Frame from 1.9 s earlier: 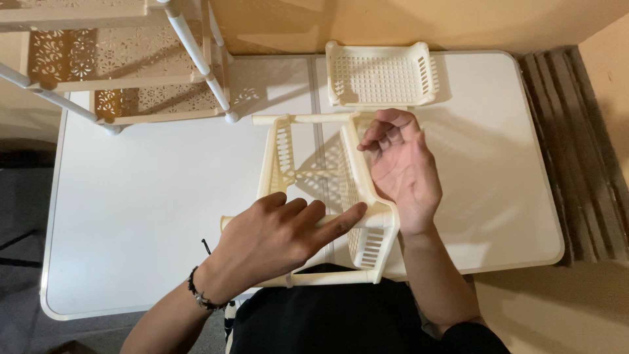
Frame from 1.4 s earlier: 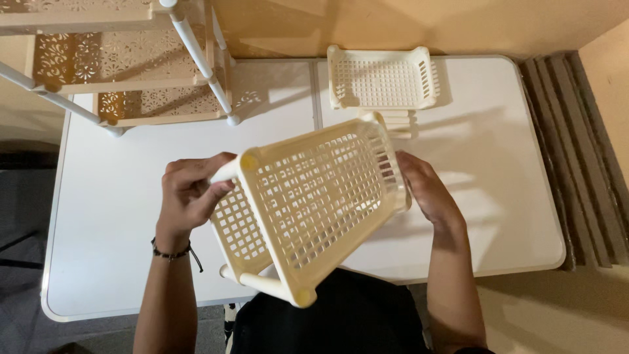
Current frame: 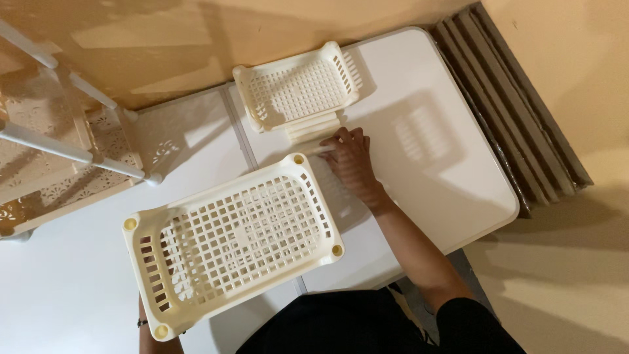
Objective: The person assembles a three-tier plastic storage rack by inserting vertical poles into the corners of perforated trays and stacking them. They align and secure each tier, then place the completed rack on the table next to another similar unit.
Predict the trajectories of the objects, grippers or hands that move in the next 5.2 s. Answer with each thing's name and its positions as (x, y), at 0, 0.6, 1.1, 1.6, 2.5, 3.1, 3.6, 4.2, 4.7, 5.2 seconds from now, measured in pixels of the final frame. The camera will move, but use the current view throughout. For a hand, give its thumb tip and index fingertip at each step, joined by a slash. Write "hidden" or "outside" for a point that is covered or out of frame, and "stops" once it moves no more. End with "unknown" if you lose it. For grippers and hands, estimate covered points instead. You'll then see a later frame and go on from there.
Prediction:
cream two-tier plastic rack: (236, 246) (245, 247) (248, 228) (209, 256) (198, 252) (190, 254) (188, 251) (194, 249) (195, 248) (198, 246)
short cream pole: (319, 149) (365, 154) (353, 199) (353, 244) outside outside (284, 338) outside outside (284, 351)
left hand: (161, 227)/(169, 221) (102, 329)/(129, 287) (202, 337)/(166, 301) (245, 315)/(189, 302) (270, 302)/(204, 308) (265, 302)/(204, 300) (263, 308)/(207, 298) (266, 309)/(208, 306) (271, 313)/(207, 321) (276, 302)/(217, 312)
right hand: (322, 158)/(323, 145) (379, 151)/(360, 157) (371, 179)/(360, 162) (390, 194)/(369, 189) (328, 260)/(319, 257) (322, 274)/(316, 248) (322, 283)/(317, 269) (307, 292)/(309, 264) (314, 289)/(319, 293) (314, 290)/(303, 266)

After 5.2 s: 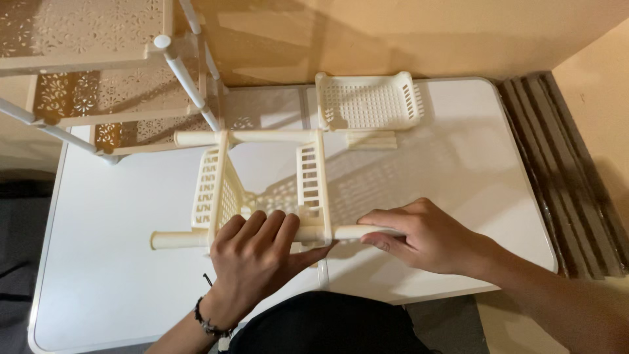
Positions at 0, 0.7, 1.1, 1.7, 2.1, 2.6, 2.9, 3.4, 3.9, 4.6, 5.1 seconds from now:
cream two-tier plastic rack: (265, 197) (260, 202) (261, 202) (263, 208) (260, 221) (261, 237) (261, 239) (262, 240) (264, 244) (271, 239) (263, 195)
short cream pole: (371, 233) (371, 238) (371, 242) (377, 245) (370, 270) (369, 304) (369, 306) (368, 313) (370, 319) (376, 317) (355, 268)
short cream pole: (372, 147) (372, 147) (374, 146) (380, 155) (368, 189) (363, 212) (367, 218) (369, 226) (371, 229) (379, 228) (373, 234)
left hand: (331, 246)/(283, 240) (325, 250)/(284, 243) (325, 272)/(286, 247) (302, 158)/(282, 154) (298, 213)/(271, 193) (306, 231)/(269, 219) (309, 236)/(270, 227) (309, 243)/(268, 233) (311, 244)/(271, 233) (321, 243)/(279, 235) (318, 248)/(288, 242)
right hand: (365, 245)/(358, 227) (381, 149)/(381, 142) (374, 162)/(378, 153) (392, 159)/(376, 170) (375, 199)/(375, 180) (378, 209)/(373, 202) (372, 230)/(372, 209) (366, 235)/(367, 209) (366, 231)/(362, 206) (373, 230)/(367, 223) (362, 242)/(357, 224)

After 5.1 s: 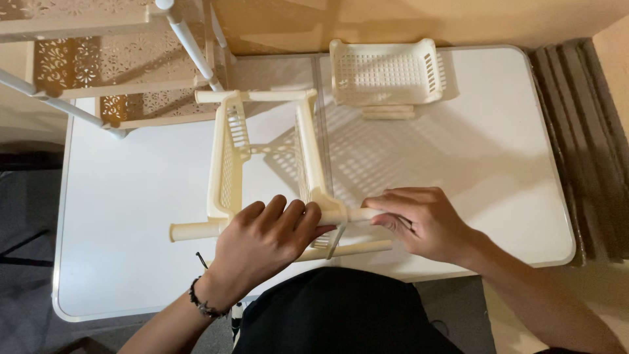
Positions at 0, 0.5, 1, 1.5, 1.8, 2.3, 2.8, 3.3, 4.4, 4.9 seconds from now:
cream two-tier plastic rack: (270, 172) (274, 177) (275, 175) (278, 175) (278, 183) (277, 195) (266, 169) (265, 175) (258, 178) (264, 180)
short cream pole: (364, 248) (361, 234) (358, 223) (358, 225) (353, 231) (354, 225) hidden hidden (339, 167) hidden
short cream pole: (383, 213) (369, 242) (368, 236) (369, 241) (370, 242) (375, 264) (357, 233) (353, 238) (345, 230) (345, 234)
short cream pole: (389, 116) (389, 116) (384, 114) (382, 126) (394, 142) (394, 150) (386, 176) (381, 187) (375, 200) (376, 206)
left hand: (326, 227)/(296, 221) (321, 253)/(306, 244) (315, 252)/(304, 240) (292, 228)/(278, 204) (289, 133)/(284, 110) (291, 131)/(291, 119) (281, 189)/(290, 173) (295, 209)/(284, 182) (295, 225)/(283, 200) (298, 228)/(285, 203)
right hand: (371, 222)/(367, 203) (360, 257)/(353, 243) (382, 127)/(384, 116) (376, 136)/(381, 131) (401, 136)/(384, 143) (395, 153)/(386, 151) (384, 189)/(387, 172) (383, 191)/(377, 188) (384, 207)/(374, 186) (380, 204)/(367, 198)

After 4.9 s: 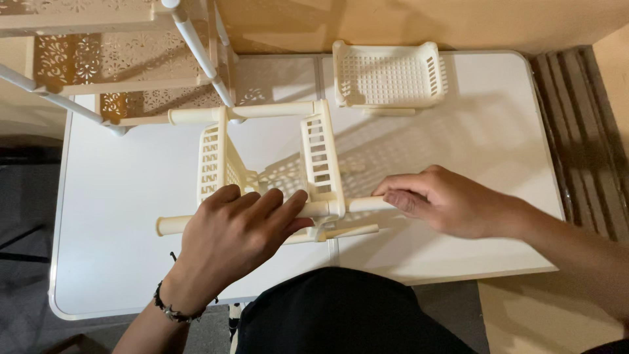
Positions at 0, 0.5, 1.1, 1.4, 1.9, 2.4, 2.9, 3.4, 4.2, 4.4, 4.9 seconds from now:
cream two-tier plastic rack: (270, 175) (280, 173) (282, 171) (278, 170) (280, 174) (268, 151) (278, 179) (282, 168) (286, 166) (283, 165) (279, 165)
short cream pole: hidden hidden (360, 175) (360, 176) (360, 177) (351, 162) (345, 152) (348, 130) (359, 132) (358, 131) (352, 128)
short cream pole: (352, 231) (352, 233) (356, 237) (362, 234) (362, 240) (363, 205) (350, 93) (360, 84) (361, 92) (359, 92) (354, 89)
short cream pole: (385, 203) (392, 209) (396, 208) (394, 204) (394, 209) (386, 179) (375, 243) (365, 234) (380, 230) (377, 231) (375, 226)
short cream pole: (390, 112) (390, 112) (390, 112) (390, 112) (390, 112) (390, 112) (390, 112) (390, 112) (390, 112) (394, 115) (396, 131)
left hand: (306, 224)/(292, 199) (313, 222)/(306, 193) (319, 220)/(305, 196) (318, 218)/(280, 215) (321, 226)/(280, 223) (311, 203)/(277, 198) (317, 259)/(311, 240) (325, 247)/(317, 222) (313, 237)/(311, 217) (309, 238)/(306, 219) (310, 237)/(304, 218)
right hand: (387, 201)/(374, 195) (388, 219)/(380, 215) (395, 215)/(380, 204) (391, 211)/(389, 187) (390, 221)/(380, 204) (377, 193)/(375, 171) (370, 251)/(367, 234) (359, 242)/(353, 226) (398, 134)/(397, 120) (391, 138)/(395, 115) (395, 143)/(400, 136)

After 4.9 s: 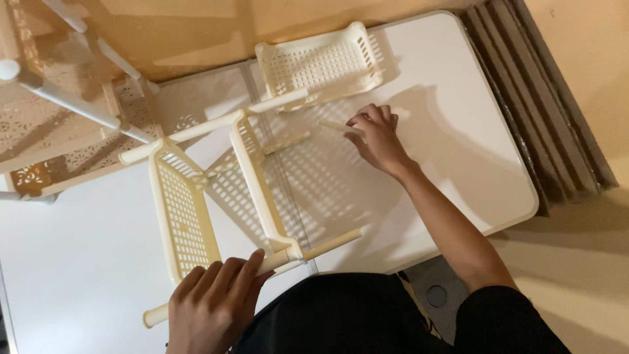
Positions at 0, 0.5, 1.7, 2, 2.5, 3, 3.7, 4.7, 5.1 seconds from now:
cream two-tier plastic rack: (216, 202) (211, 215) (199, 242) (195, 245) (200, 247) (205, 254) (204, 260) (180, 284) (213, 253)
short cream pole: (287, 143) (276, 159) (266, 195) (263, 196) (268, 198) (276, 205) (276, 213) (283, 272) (328, 229)
short cream pole: (279, 100) (263, 116) (246, 147) (241, 149) (244, 152) (254, 163) (250, 169) (265, 207) (320, 146)
short cream pole: (334, 243) (330, 256) (327, 286) (326, 287) (330, 289) (336, 300) (340, 306) outside outside
short cream pole: (342, 128) (367, 159) (325, 250) (327, 247) (321, 252) (331, 251) (311, 279) (305, 264) (313, 247)
left hand: (267, 273)/(256, 254) (261, 273)/(248, 258) (262, 274)/(236, 264) (263, 279)/(240, 260) (261, 281)/(236, 264) (263, 282)/(232, 274) (260, 286)/(231, 275) (218, 266)/(174, 268) (207, 269)/(176, 259)
right hand: (346, 137)/(349, 128) (388, 156)/(365, 163) (345, 220)/(338, 216) (342, 233)/(323, 216) (342, 236)/(329, 215) (342, 237)/(334, 226) (332, 257)/(327, 226) (338, 164)/(326, 161) (303, 174)/(295, 169)

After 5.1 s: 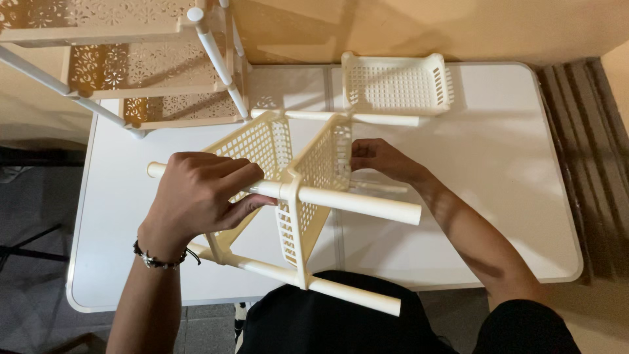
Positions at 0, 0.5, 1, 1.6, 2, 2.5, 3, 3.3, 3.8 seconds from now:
cream two-tier plastic rack: (275, 195) (290, 185) (318, 172) (336, 161) (331, 176) stops
cream perforated tray: (396, 86) (396, 86) (396, 86) (396, 86) (396, 86) (385, 91) (344, 82) (345, 42) outside
short cream pole: (378, 187) (421, 207) (441, 200) (443, 183) (445, 189) stops
short cream pole: (386, 119) (406, 102) (419, 85) (426, 84) (425, 91) stops
short cream pole: (355, 296) (253, 296) (226, 232) (256, 196) (249, 206) stops
short cream pole: (360, 205) (209, 151) (214, 103) (253, 92) (250, 98) stops
left hand: (275, 197)/(249, 189) (209, 150)/(211, 151) (248, 137)/(255, 140) (259, 125)/(273, 119) (209, 123)/(236, 109) (293, 88)/(300, 89) (294, 89)/(298, 80) (270, 38)/(282, 38) outside
right hand: (350, 166)/(344, 161) (388, 172)/(384, 168) (413, 169)/(402, 157) (420, 160)/(399, 143) (442, 124)/(430, 132) (430, 98)/(431, 103) (404, 94)/(405, 89) (416, 65)/(418, 58) (453, 23)/(451, 9)

